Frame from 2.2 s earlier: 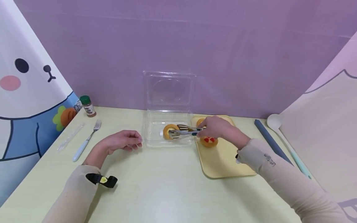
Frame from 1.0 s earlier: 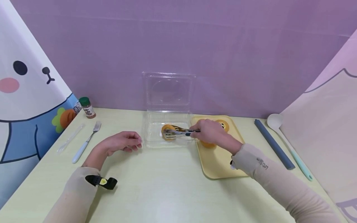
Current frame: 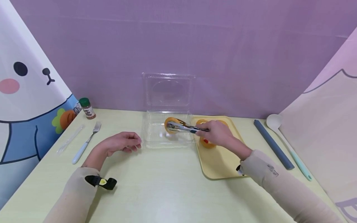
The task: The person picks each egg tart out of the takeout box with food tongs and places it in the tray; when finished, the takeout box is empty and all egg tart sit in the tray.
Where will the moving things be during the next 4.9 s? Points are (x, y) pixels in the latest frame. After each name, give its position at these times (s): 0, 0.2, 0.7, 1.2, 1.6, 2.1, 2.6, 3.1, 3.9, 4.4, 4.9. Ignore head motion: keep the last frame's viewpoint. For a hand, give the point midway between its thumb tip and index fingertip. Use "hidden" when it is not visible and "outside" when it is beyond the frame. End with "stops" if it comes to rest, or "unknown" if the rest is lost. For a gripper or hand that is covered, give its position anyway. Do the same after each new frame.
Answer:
egg tart with dark berries: (172, 125) (174, 123) (182, 121) (194, 119) (207, 119) (222, 125) (228, 132) (229, 138) (226, 142) stops
metal food tongs: (187, 128) (189, 127) (199, 126) (211, 126) (225, 128) (239, 136) (244, 142) (244, 146) (240, 149) (241, 150) (245, 149)
right hand: (195, 130) (197, 130) (206, 131) (219, 133) (231, 135) (246, 142) (251, 148) (251, 153) (249, 156) (249, 157) (252, 156)

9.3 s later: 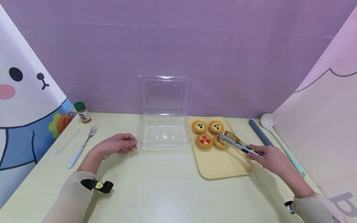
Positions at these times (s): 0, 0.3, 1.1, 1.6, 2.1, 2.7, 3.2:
metal food tongs: (240, 144) (241, 143) (254, 136) (255, 139) (252, 140) stops
right hand: (247, 150) (249, 149) (261, 142) (261, 145) (258, 145) (257, 146) (257, 148)

